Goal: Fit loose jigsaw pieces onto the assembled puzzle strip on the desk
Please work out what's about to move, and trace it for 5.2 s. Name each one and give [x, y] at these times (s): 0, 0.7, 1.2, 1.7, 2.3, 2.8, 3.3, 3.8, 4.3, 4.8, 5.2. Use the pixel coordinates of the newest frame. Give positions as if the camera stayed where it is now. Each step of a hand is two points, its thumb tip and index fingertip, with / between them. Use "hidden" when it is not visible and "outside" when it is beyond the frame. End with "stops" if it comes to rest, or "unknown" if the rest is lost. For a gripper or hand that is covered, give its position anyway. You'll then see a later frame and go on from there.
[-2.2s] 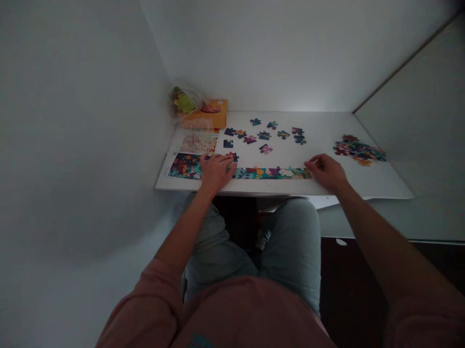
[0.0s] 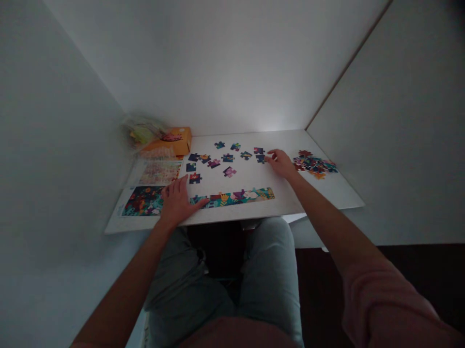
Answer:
dark jigsaw piece with red-orange patch: [195, 179] [195, 179] [195, 179] [195, 179] [202, 185] [203, 186] [201, 185] [197, 182] stops
dark purple jigsaw piece with pink patch: [259, 151] [262, 152] [266, 174] [265, 175] [207, 175] [203, 178] [196, 174] stops
left hand: [208, 197]/[193, 171] [206, 201]/[198, 180] [204, 203]/[200, 183] [204, 202]/[202, 185] [201, 204]/[204, 192] [205, 207]/[204, 190] [204, 206]/[204, 188] [205, 201]/[203, 184] [206, 201]/[205, 184] [205, 203]/[201, 182] [206, 205]/[200, 182]
right hand: [268, 157]/[268, 154] [265, 153]/[268, 145] [273, 172]/[272, 169] [269, 176]/[269, 170] [206, 172]/[207, 169] [205, 175]/[204, 172] unknown

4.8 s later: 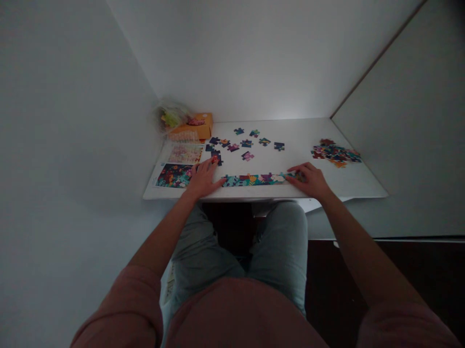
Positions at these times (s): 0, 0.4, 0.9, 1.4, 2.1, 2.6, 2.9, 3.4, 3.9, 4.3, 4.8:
dark teal jigsaw piece: [209, 148] [209, 148] [209, 148] [209, 148] [211, 148] [207, 160] [201, 171] [202, 172] [203, 173] [206, 174] [207, 175]
left hand: [225, 179]/[222, 161] [226, 181]/[221, 161] [228, 181]/[223, 161] [219, 169]/[214, 155] [214, 150]/[208, 143] [207, 160]/[208, 150] [203, 175]/[205, 164] [203, 178]/[204, 164] [204, 178]/[204, 167] [210, 180]/[204, 171] [212, 181]/[204, 173]

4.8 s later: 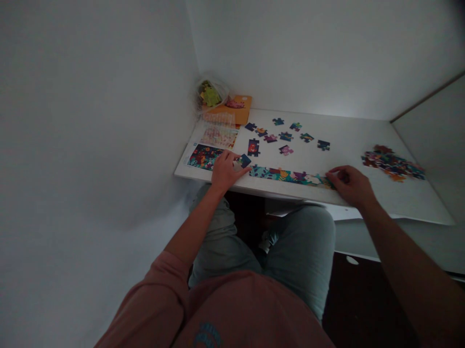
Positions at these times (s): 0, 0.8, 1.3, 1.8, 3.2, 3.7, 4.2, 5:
dark teal jigsaw piece: [246, 160] [247, 162] [251, 168] [254, 169] [288, 174] [292, 174] [292, 174] [334, 170]
left hand: [250, 168]/[243, 158] [250, 168]/[248, 156] [255, 176]/[253, 163] [255, 178]/[256, 166] [293, 195]/[299, 178] [271, 176]/[270, 164] [268, 176]/[267, 167] [264, 171]/[265, 165]
right hand: [328, 176]/[332, 174] [324, 180]/[331, 174] [324, 180]/[332, 173] [324, 179]/[331, 173] [330, 176]/[334, 172] [332, 177]/[335, 172] [311, 183]/[314, 172] [331, 178]/[334, 170]

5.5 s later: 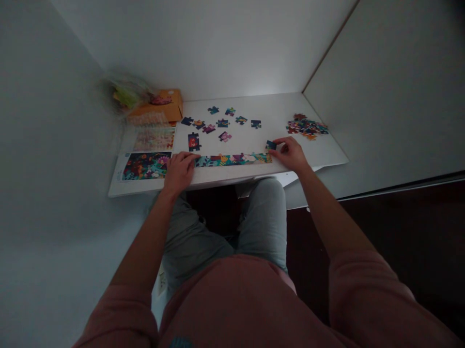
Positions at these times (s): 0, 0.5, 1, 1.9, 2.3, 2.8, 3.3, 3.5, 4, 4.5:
left hand: [196, 164]/[202, 156] [194, 164]/[203, 155] [193, 163]/[201, 156] [204, 169]/[201, 160] [204, 169]/[203, 160] [204, 169]/[204, 160] [204, 169]/[205, 160] [205, 169]/[205, 161] [204, 169]/[204, 160] [193, 151]/[188, 140]

